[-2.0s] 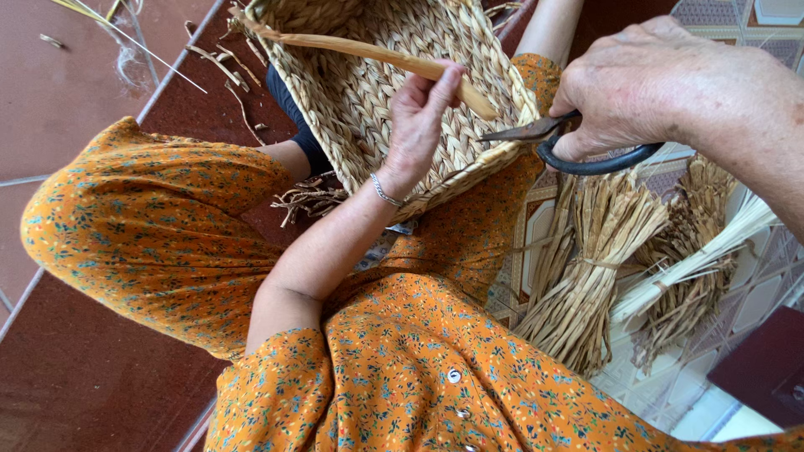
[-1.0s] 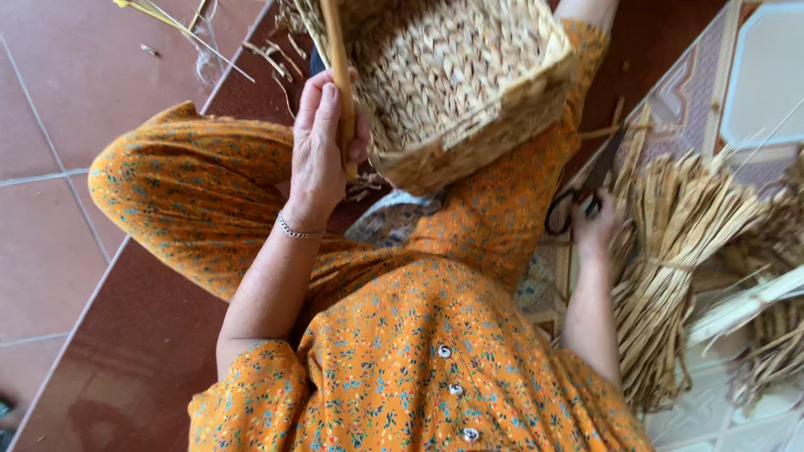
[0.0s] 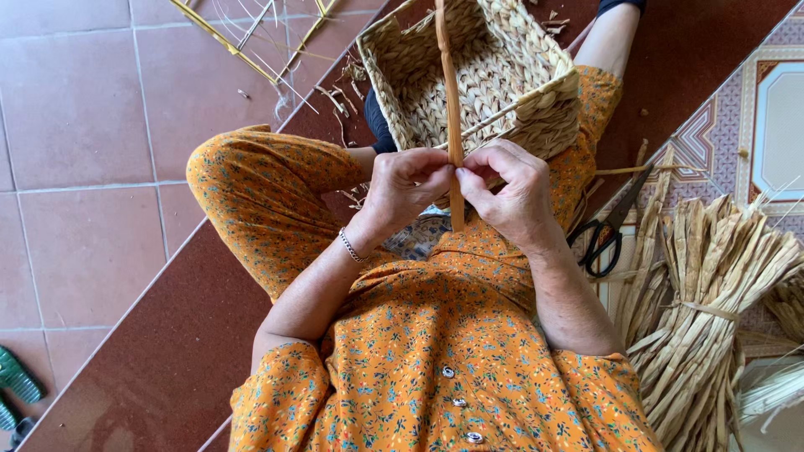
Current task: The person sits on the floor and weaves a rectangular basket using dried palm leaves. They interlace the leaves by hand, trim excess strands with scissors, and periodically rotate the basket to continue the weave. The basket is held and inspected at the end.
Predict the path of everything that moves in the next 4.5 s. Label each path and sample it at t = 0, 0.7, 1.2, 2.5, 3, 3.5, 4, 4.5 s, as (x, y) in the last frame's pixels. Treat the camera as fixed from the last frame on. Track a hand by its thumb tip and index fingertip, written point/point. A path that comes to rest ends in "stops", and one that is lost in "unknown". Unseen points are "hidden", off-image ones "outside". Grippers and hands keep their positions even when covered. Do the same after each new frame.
rectangular woven basket: (467, 82) (467, 82) (467, 82) (467, 82) (467, 82) (464, 98) (485, 129) (503, 126)
long dried leaf strip: (451, 107) (498, 97) (527, 100) (418, 71) (536, 117) (571, 133) (567, 147) (571, 197)
thin dried leaf strip: hidden hidden hidden (709, 168) (631, 226) hidden hidden hidden
left hand: (451, 169)/(454, 161) (435, 141)/(443, 129) (457, 158)/(454, 162) (428, 107)/(436, 111) (520, 198)/(534, 187) (440, 132)/(433, 131) (451, 144)/(451, 102) (509, 169)/(508, 159)
right hand: (463, 168)/(468, 164) (478, 155)/(480, 153) (527, 109)/(538, 75) (695, 165)/(652, 163) (676, 231)/(675, 212) (569, 144)/(565, 139) (571, 155)/(569, 140) (541, 178)/(545, 159)

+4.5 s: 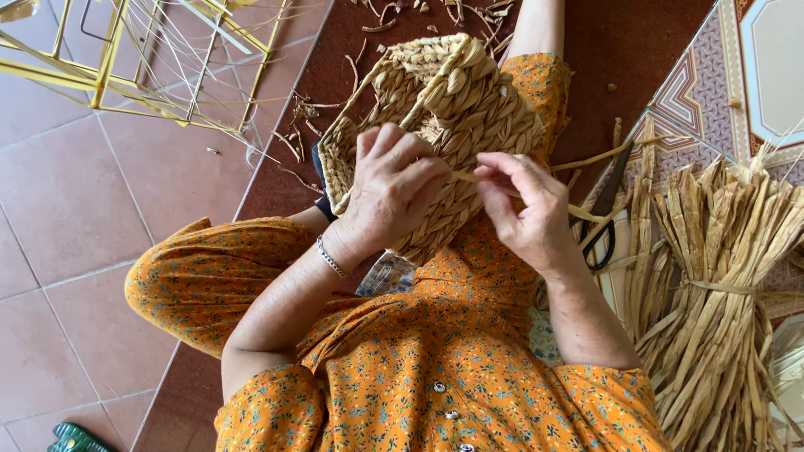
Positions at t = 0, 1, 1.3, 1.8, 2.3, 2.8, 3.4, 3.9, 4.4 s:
rectangular woven basket: (430, 141) (427, 148) (424, 145) (427, 144) (419, 147) (410, 146) stops
long dried leaf strip: (515, 191) (506, 156) (503, 136) (516, 159) hidden hidden (472, 139) (476, 151) (498, 150)
left hand: (448, 179)/(444, 171) (444, 128)/(443, 124) (446, 130)/(455, 119) (451, 133)/(460, 117) (433, 117)/(452, 115) (448, 125)/(458, 122) (448, 136)/(461, 118) (420, 140)/(418, 140) (427, 132)/(434, 146)
right hand: (483, 180)/(481, 160) (481, 139)/(467, 127) (492, 127)/(485, 110) (484, 139)/(469, 117) (480, 139)/(461, 118) (470, 139)/(465, 127) (470, 142)/(482, 123) (493, 151)/(501, 151) (545, 172)/(538, 158)

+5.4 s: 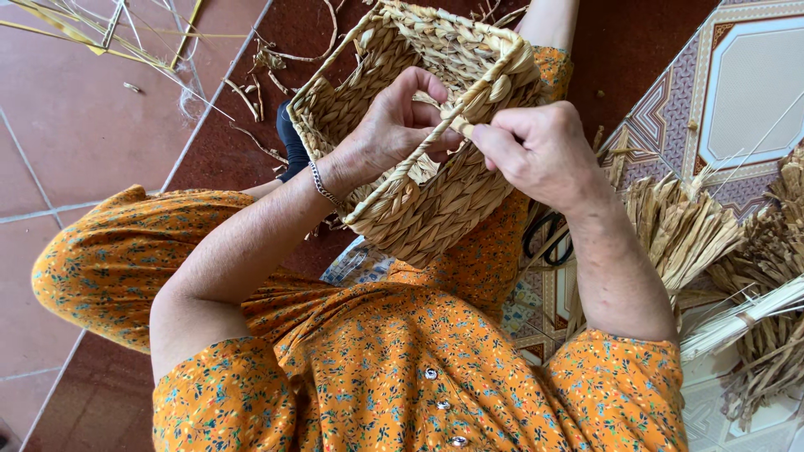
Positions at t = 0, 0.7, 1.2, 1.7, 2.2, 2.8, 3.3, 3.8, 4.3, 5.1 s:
rectangular woven basket: (417, 132) (413, 130) (421, 129) (427, 131) (426, 129) (433, 126) (447, 125) (451, 127) (450, 127) (450, 134)
long dried leaf strip: (465, 128) (461, 119) (463, 123) (468, 128) (479, 132) (483, 140) (493, 163) (493, 190) (507, 200) (494, 191)
left hand: (454, 130)/(443, 98) (457, 132)/(463, 122) (444, 96)/(456, 89) (453, 127)/(462, 126) (465, 130)/(467, 123) (451, 123)/(459, 110) (472, 163)/(470, 125) (468, 145)/(459, 130) (474, 134)/(456, 131) (477, 137)/(469, 116)
right hand: (478, 130)/(488, 157) (462, 97)/(483, 106) (498, 149)/(489, 134) (490, 148)/(479, 137) (500, 152)/(487, 134) (499, 155)/(508, 163) (524, 195)/(526, 198) (537, 246)/(533, 252) (532, 191)/(502, 193) (510, 216)/(498, 234)

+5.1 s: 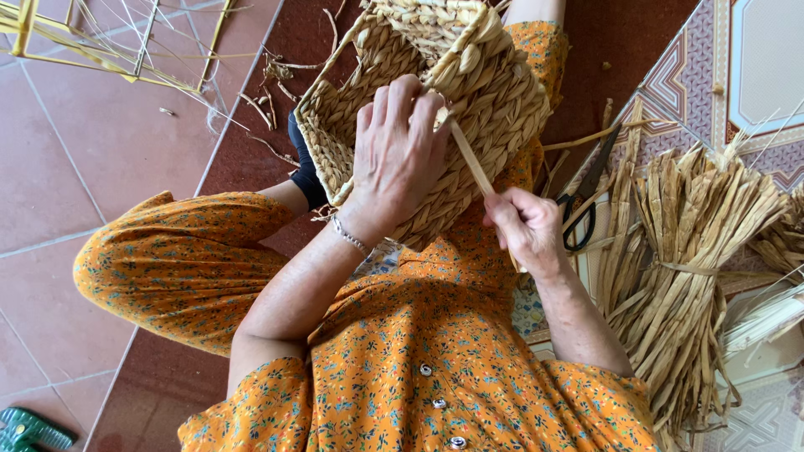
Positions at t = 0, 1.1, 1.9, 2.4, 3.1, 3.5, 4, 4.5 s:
long dried leaf strip: (480, 176) (432, 83) (400, 97) (393, 98) (405, 109) (391, 94) (405, 115) (422, 118)
left hand: (449, 120)/(438, 99) (438, 118)/(444, 102) (367, 71)/(360, 61) (418, 117)/(426, 105) (379, 111)/(378, 103) (372, 89)/(371, 91) (422, 121)/(427, 112) (443, 137)/(446, 124)
right hand: (495, 199)/(488, 220) (417, 162)/(441, 115) (435, 164)/(443, 135) (436, 164)/(446, 139) (438, 164)/(445, 133) (436, 161)/(447, 136) (438, 160)/(451, 136) (442, 149)/(458, 135)

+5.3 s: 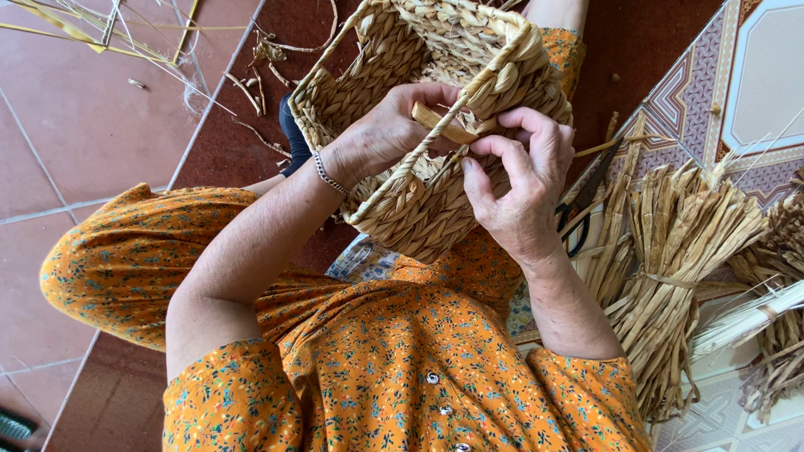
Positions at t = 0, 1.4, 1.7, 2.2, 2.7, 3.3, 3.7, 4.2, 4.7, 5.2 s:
rectangular woven basket: (427, 126) (445, 131) (448, 131) (447, 132) (439, 133) stops
long dried leaf strip: (440, 123) (485, 210) (483, 225) (431, 161) (447, 129) (391, 76) (426, 115) (430, 128) (437, 131) (443, 140)
left hand: (461, 140)/(465, 113) (450, 191)/(465, 139) (453, 189)/(462, 150) (436, 158)/(440, 144) (437, 165)/(452, 117) (403, 99)/(376, 37) (409, 99)/(401, 104) (444, 159)/(442, 148) (447, 162)/(450, 146) (446, 164)/(452, 148)
right hand: (465, 161)/(480, 150) (510, 265)/(519, 269) (502, 293)/(510, 296) (490, 170)/(488, 149) (432, 197)/(454, 142) (453, 205)/(460, 167) (438, 229)/(458, 173) (438, 225)/(458, 175) (437, 224)/(464, 177) (462, 176)/(475, 185)

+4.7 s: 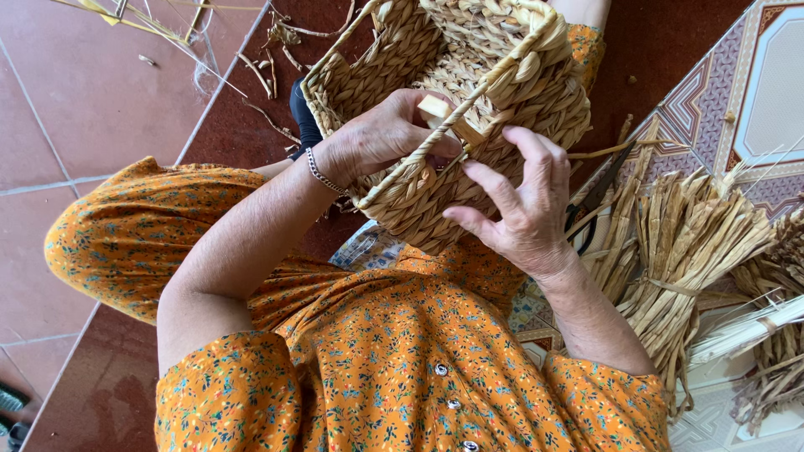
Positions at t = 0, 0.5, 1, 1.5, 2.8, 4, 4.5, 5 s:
long dried leaf strip: (446, 116) (452, 125) (490, 236) (430, 203) (429, 117) (446, 135) (446, 140) (479, 187)
left hand: (455, 149)/(459, 132) (454, 150)/(460, 134) (472, 230)/(492, 189) (440, 185)/(441, 168) (408, 116)/(400, 101) (457, 153)/(464, 136) (454, 161)/(462, 145) (425, 188)/(435, 167)
right hand: (443, 212)/(473, 163) (470, 163)/(484, 173) (517, 280)/(521, 276) (479, 165)/(477, 155) (449, 248)/(459, 164) (467, 244)/(458, 172) (463, 169)/(472, 167) (507, 213)/(514, 221)

